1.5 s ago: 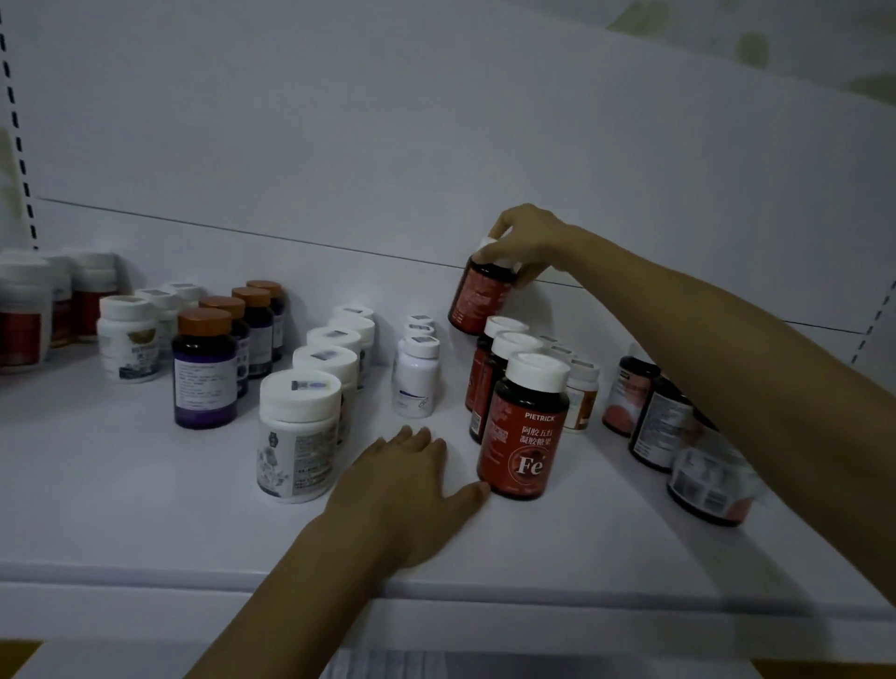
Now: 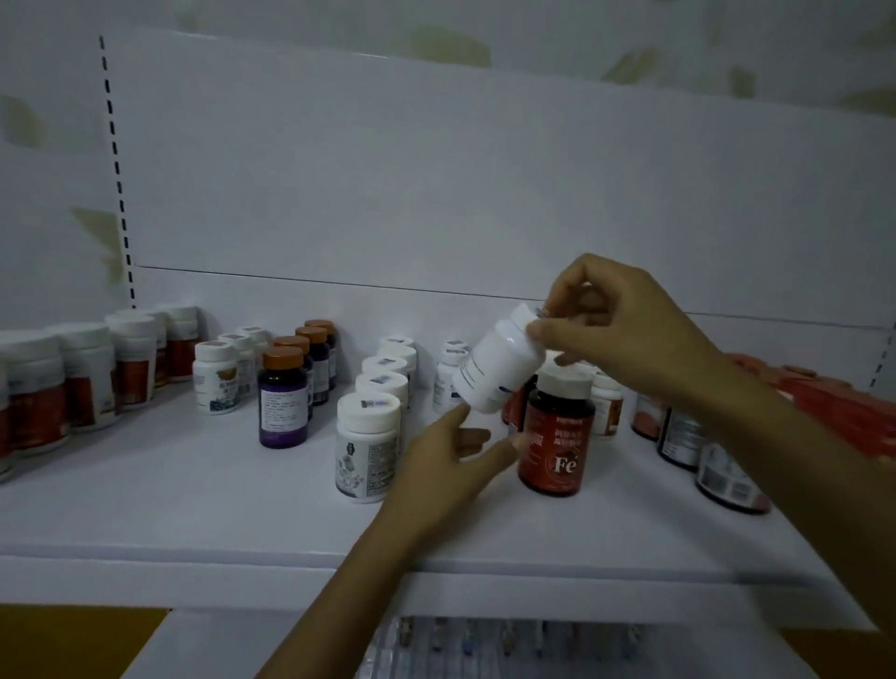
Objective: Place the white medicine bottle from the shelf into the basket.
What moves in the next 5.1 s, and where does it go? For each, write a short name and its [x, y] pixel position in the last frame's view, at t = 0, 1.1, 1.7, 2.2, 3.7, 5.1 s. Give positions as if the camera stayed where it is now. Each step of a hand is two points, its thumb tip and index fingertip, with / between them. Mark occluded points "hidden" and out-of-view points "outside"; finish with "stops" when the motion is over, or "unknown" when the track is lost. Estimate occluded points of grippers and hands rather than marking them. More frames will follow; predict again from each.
small white bottle with blue label: [500, 360] [542, 492] [652, 546] hidden hidden hidden
left hand: [538, 440]/[500, 395] [520, 477]/[512, 468] [615, 576]/[614, 489] unknown
right hand: [526, 328]/[547, 312] [545, 491]/[534, 454] [648, 550]/[654, 499] unknown

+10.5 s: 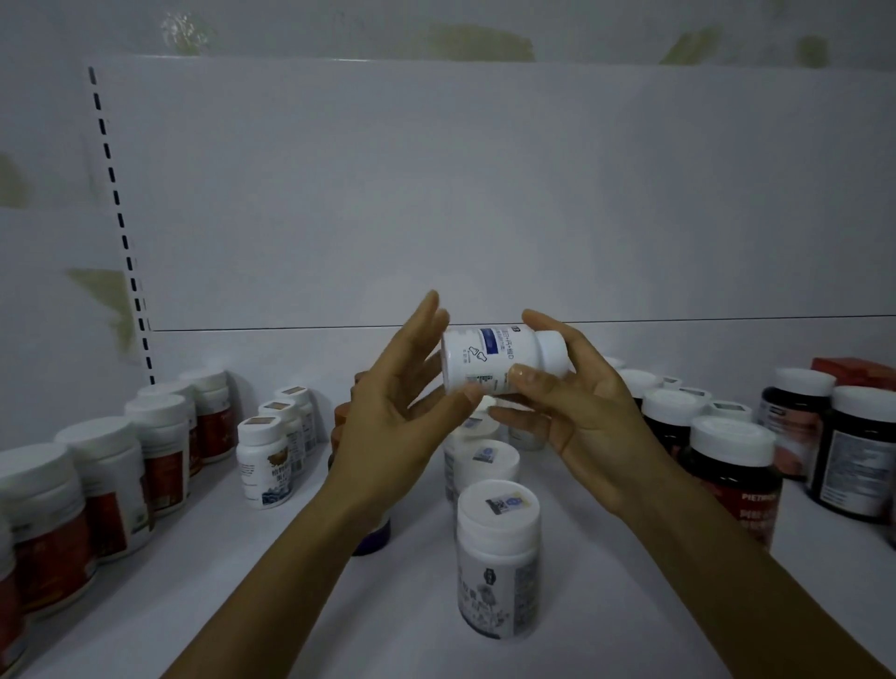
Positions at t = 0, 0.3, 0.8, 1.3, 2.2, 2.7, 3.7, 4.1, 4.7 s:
small white bottle with blue label: [504, 358] [504, 359] [538, 432] [535, 452] stops
small white bottle with blue label: [525, 435] [525, 435] [525, 435] [525, 435] [500, 349] [505, 371] [516, 384] [524, 377] [545, 440]
left hand: [476, 391]/[446, 298] [489, 402]/[468, 341] [464, 419]/[462, 346] [463, 405]/[452, 354] [492, 398]/[468, 306] [487, 394]/[440, 284] [497, 403]/[473, 335] [497, 404]/[476, 326] [554, 553]/[540, 406]
right hand: [517, 381]/[515, 318] [520, 373]/[511, 327] [523, 441]/[546, 392] [524, 379]/[553, 338] [554, 355]/[572, 332] [522, 390]/[525, 337] [530, 397]/[521, 327] [518, 398]/[532, 325] [509, 459]/[539, 424]

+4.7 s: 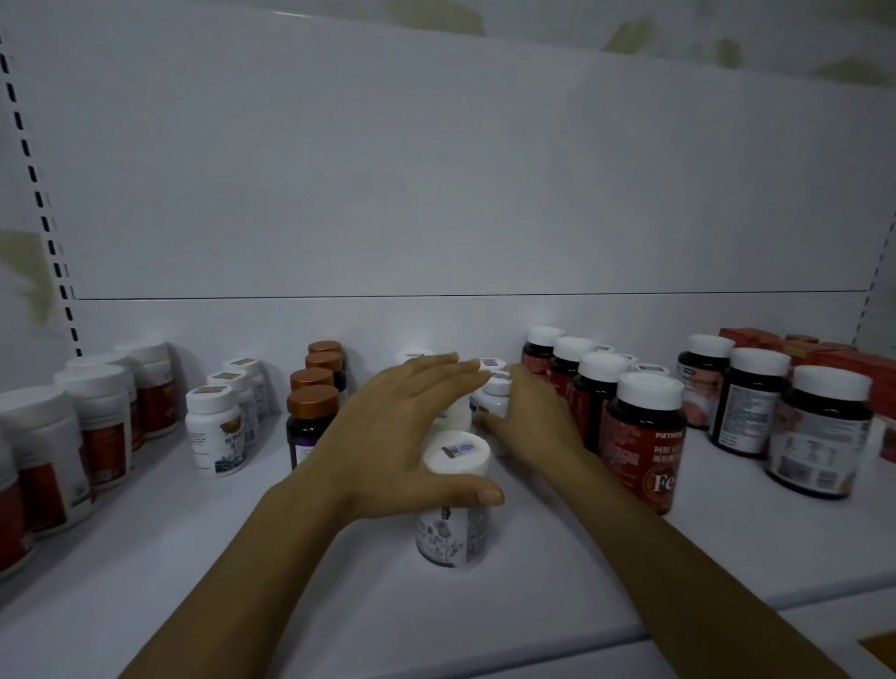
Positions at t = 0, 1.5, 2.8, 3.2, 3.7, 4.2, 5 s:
small white bottle with blue label: [494, 398] [487, 430] stops
wide white medicine bottle with grey label: [454, 501] [508, 471] [490, 548] [455, 560] stops
wide white medicine bottle with grey label: [440, 426] [440, 426] [440, 426] [440, 426] [413, 369] [368, 413] [371, 430]
left hand: [502, 484]/[490, 364] [485, 533]/[453, 452] [475, 572]/[451, 477] [432, 537]/[420, 470] [341, 477]/[358, 426] [364, 518]/[308, 428] [323, 493]/[269, 414]
right hand: [461, 420]/[489, 388] [496, 476]/[475, 448] [459, 521]/[485, 439] [447, 343]/[481, 342] [440, 319]/[465, 332] [388, 365]/[369, 370] [421, 444]/[383, 369]

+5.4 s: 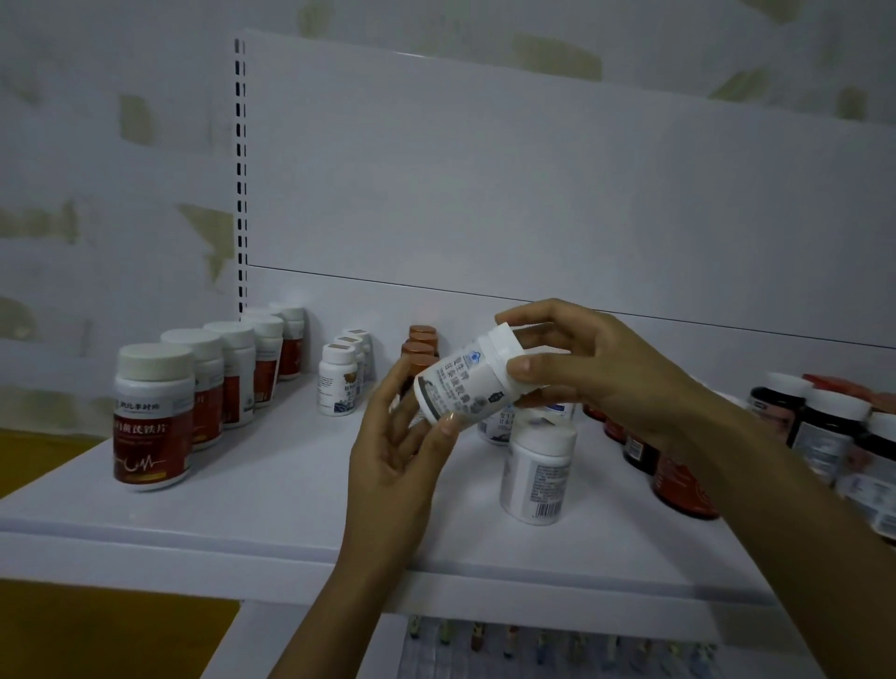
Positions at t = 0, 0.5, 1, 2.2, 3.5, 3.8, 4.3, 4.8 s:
wide white medicine bottle with grey label: [475, 378] [529, 346] [512, 413] hidden [524, 404] stops
wide white medicine bottle with grey label: [497, 427] [497, 427] [497, 427] [546, 458] [602, 508] [599, 505] [603, 490] [526, 365]
left hand: [457, 427]/[419, 358] [515, 470]/[462, 378] [541, 487]/[512, 443] [492, 439]/[507, 404] [553, 515]/[548, 437] [547, 511]/[547, 449] [543, 501]/[534, 426] [466, 410]/[468, 386]
right hand: [509, 365]/[497, 325] [518, 312]/[535, 304] [490, 384]/[532, 376] [589, 466]/[566, 398] [628, 498]/[577, 459] [611, 532]/[595, 452] [619, 507]/[606, 437] [502, 340]/[534, 330]

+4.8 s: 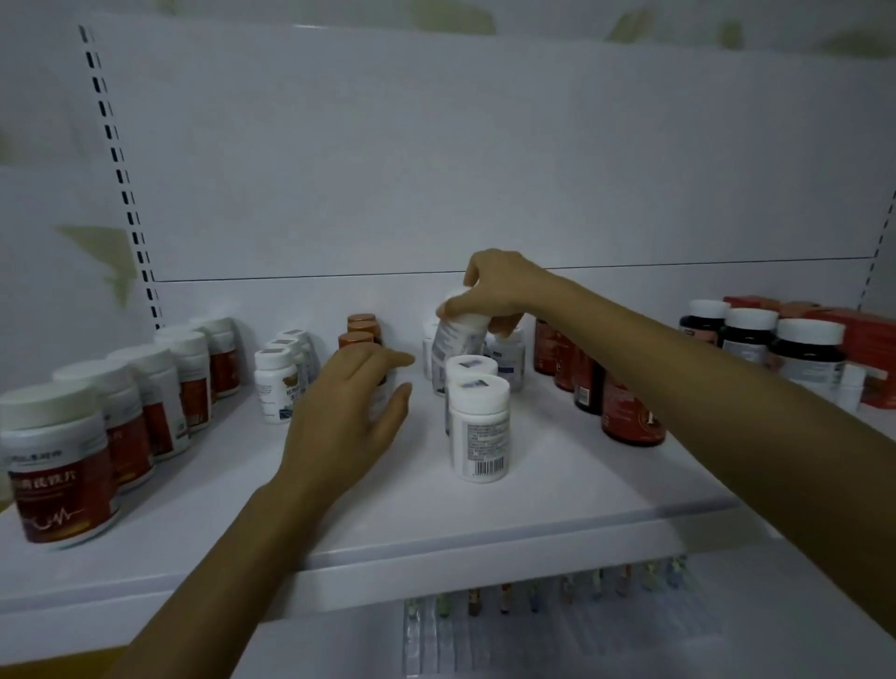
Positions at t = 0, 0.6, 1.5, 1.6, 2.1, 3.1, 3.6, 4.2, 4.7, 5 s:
wide white medicine bottle with grey label: [461, 333] [449, 359] [449, 359] [449, 359] [449, 359] hidden hidden hidden hidden hidden
wide white medicine bottle with grey label: [449, 344] [448, 348] [389, 426] [393, 441] [389, 462] outside hidden hidden hidden outside
left hand: [408, 390]/[408, 366] [408, 409]/[409, 372] [343, 453]/[343, 375] [348, 471]/[350, 387] [390, 480]/[375, 416] outside unknown
right hand: [436, 313]/[468, 298] [420, 326]/[466, 321] [403, 443]/[418, 378] [415, 469]/[413, 409] [412, 497]/[417, 426] unknown

